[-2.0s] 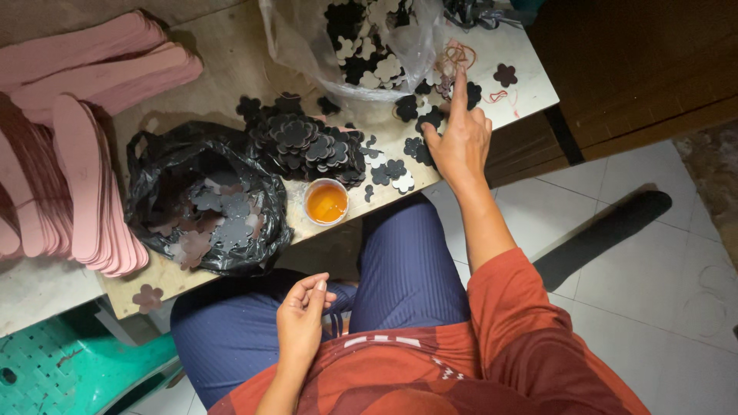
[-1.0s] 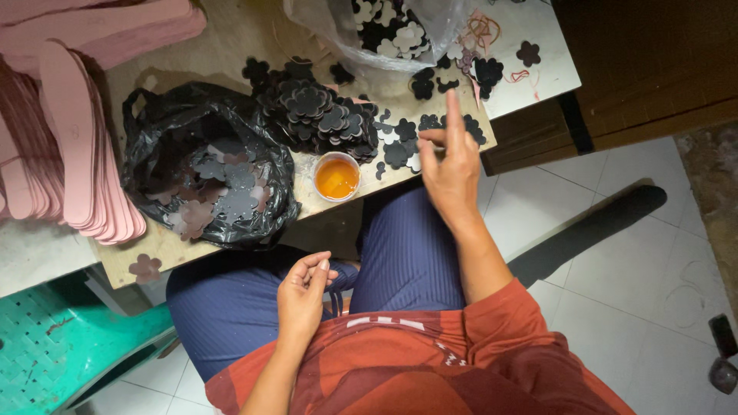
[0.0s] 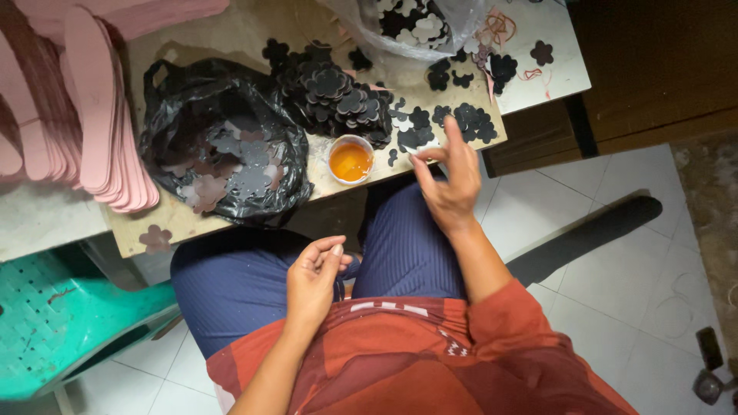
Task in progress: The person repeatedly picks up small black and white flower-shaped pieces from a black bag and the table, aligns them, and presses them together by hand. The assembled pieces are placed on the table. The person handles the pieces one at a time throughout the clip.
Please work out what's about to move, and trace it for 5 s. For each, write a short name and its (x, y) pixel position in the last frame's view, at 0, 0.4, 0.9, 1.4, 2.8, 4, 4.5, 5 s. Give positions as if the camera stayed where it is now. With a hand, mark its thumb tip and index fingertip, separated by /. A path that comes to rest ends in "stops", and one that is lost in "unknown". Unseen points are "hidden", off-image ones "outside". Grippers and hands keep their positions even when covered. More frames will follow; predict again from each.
small black-and-white flower cutout: (415, 153) (359, 265) (333, 266) (336, 274) (334, 278) (315, 239) (310, 236) (309, 235)
left hand: (340, 248)/(344, 239) (354, 270)/(354, 247) (325, 269)/(326, 245) (331, 274)/(331, 244) (328, 270)/(326, 239) (225, 154)/(217, 145) (238, 171)/(232, 161) (210, 185)/(181, 168)
right hand: (415, 157)/(453, 118) (362, 284)/(363, 270) (370, 270)/(351, 267) (355, 286)/(339, 275) (346, 282)/(339, 272) (335, 241)/(322, 211) (329, 239)/(315, 208) (329, 238)/(315, 207)

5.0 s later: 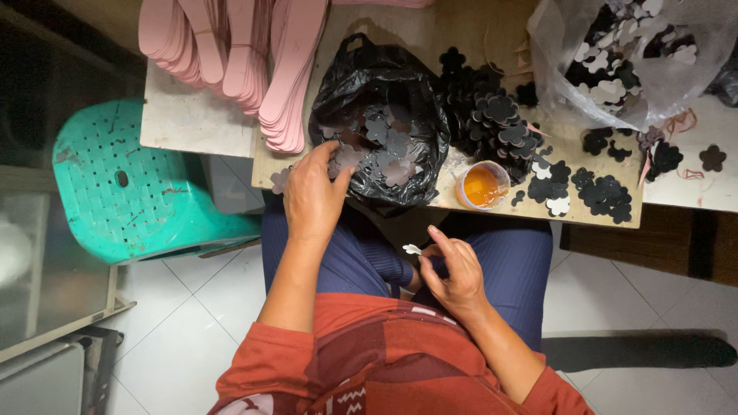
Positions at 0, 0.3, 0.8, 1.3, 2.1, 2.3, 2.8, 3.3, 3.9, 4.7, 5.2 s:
small black-and-white flower cutout: (412, 249) (412, 248) (412, 249) (425, 249) (459, 263) (460, 281) (440, 313) (433, 316) (428, 311) (424, 300) (424, 304)
brown flower cutout: hidden hidden (337, 152) (379, 222) (436, 320) (421, 309) (423, 312) (429, 316) (426, 310) stops
left hand: (349, 169)/(332, 145) (350, 171)/(335, 145) (339, 152)/(338, 136) (375, 215)/(379, 215) (430, 315)/(442, 300) (422, 305)/(427, 289) (421, 302)/(436, 287) (413, 293)/(432, 290) (413, 293)/(432, 287) (420, 301)/(426, 276) (421, 305)/(421, 276)
right hand: (424, 258)/(432, 227) (424, 257)/(431, 227) (425, 258)/(432, 227) (437, 259)/(462, 226) (467, 281)/(513, 261) (477, 296)/(518, 256) (461, 320)/(474, 271) (452, 319)/(465, 272) (445, 312)/(461, 267) (447, 304)/(465, 262) (434, 315)/(449, 268)

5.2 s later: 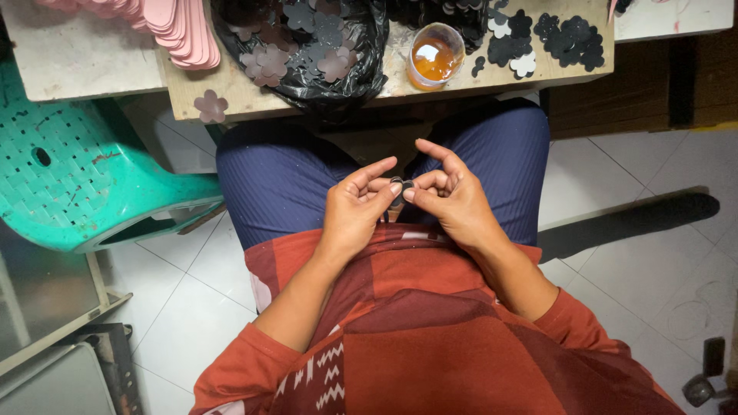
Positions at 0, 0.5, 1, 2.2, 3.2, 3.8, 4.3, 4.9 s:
small black-and-white flower cutout: (401, 189) (403, 176) (402, 175) (423, 35) outside stops
brown flower cutout: (401, 189) (403, 177) (403, 176) (425, 31) outside hidden hidden hidden
left hand: (397, 186)/(393, 160) (401, 186)/(391, 151) (399, 183)/(395, 150) (394, 167)/(388, 129) (404, 161)/(404, 138) (391, 165)/(391, 141) stops
right hand: (412, 193)/(420, 144) (417, 182)/(432, 132) (414, 181)/(426, 131) (439, 22)/outside (626, 27)/outside (584, 64)/(672, 4) (554, 46)/outside (571, 40)/outside

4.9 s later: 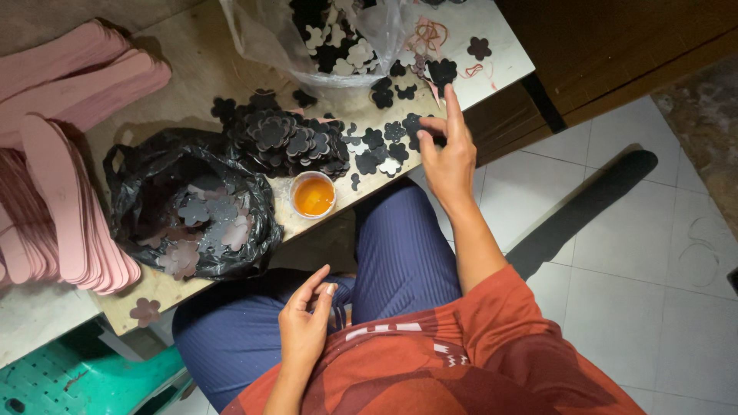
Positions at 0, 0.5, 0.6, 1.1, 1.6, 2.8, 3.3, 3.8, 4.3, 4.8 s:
small black-and-white flower cutout: (437, 137) (443, 123) (446, 125) (425, 148) (357, 290) (347, 303) (335, 303) (326, 293) (312, 285) (315, 287)
left hand: (331, 289)/(324, 267) (330, 288)/(324, 267) (331, 288)/(325, 268) (336, 286)/(330, 265) (348, 298)/(336, 268) (340, 302)/(342, 296) (332, 300)/(323, 277) (319, 292)/(309, 271) (312, 288)/(298, 264) (306, 287)/(303, 273)
right hand: (421, 136)/(456, 89) (426, 117)/(459, 69) (428, 119)/(462, 71) (422, 150)/(450, 98) (373, 289)/(382, 232) (351, 313)/(357, 247) (346, 309)/(348, 252) (311, 233)/(311, 204) (299, 227)/(305, 199) (312, 242)/(327, 218)

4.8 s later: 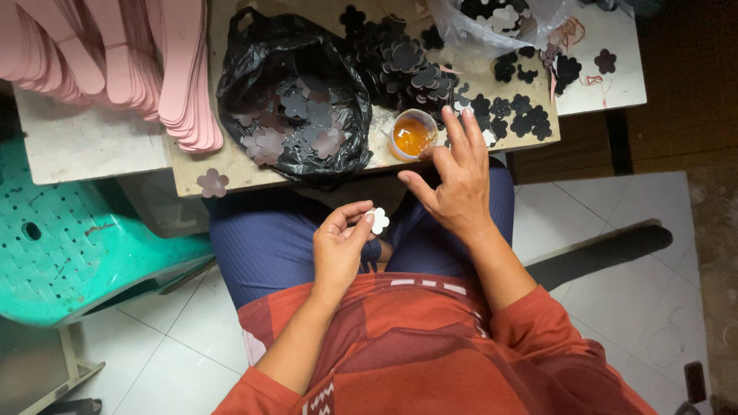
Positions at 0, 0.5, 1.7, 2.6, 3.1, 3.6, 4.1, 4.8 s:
small black-and-white flower cutout: (377, 220) (381, 220) (380, 227) (379, 235) (382, 230) (380, 216) (375, 210) (378, 209)
left hand: (370, 217)/(369, 204) (370, 223)/(370, 202) (368, 229)/(367, 208) (368, 234)/(368, 207) (359, 213)/(360, 195) (330, 101)/(284, 62) (295, 64)/(286, 40) (329, 109)/(311, 90)
right hand: (403, 174)/(426, 158) (400, 238)/(391, 225) (431, 237)/(424, 193) (392, 239)/(405, 224) (399, 232)/(409, 209) (393, 220)/(391, 195) (386, 216)/(385, 186) (390, 214)/(390, 184)

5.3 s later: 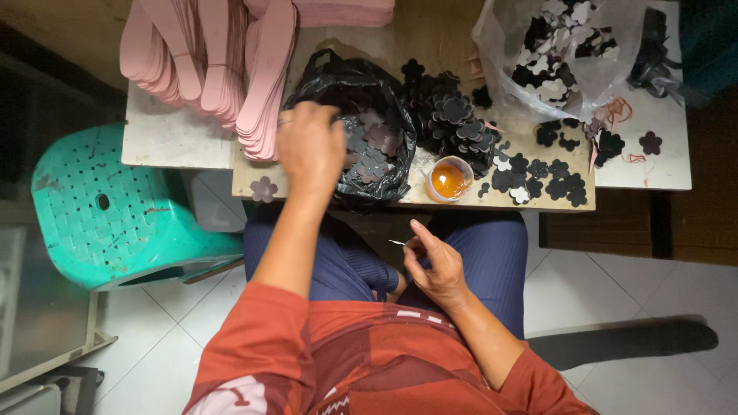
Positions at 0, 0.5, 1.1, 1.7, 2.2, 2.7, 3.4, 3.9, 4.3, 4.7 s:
small black-and-white flower cutout: (398, 242) (406, 240) (399, 246) (398, 246) (408, 249) (421, 278) (408, 295) (404, 291) (401, 289) (399, 286)
brown flower cutout: hidden hidden hidden (343, 134) (349, 160) (375, 273) (398, 293) (400, 290) stops
left hand: (337, 124)/(332, 109) (372, 109)/(365, 102) (332, 121)/(327, 117) (340, 130)/(341, 127) (339, 149)/(350, 137) (368, 262)/(379, 250) (378, 273)/(404, 264) (380, 275)/(403, 263) stops
right hand: (408, 248)/(414, 220) (417, 247)/(426, 219) (407, 249)/(417, 217) (408, 248)/(418, 215) (417, 253)/(441, 218) (437, 282)/(460, 233) (428, 298)/(448, 248) (424, 294)/(450, 248) (419, 291)/(448, 248) (417, 289)/(446, 247)

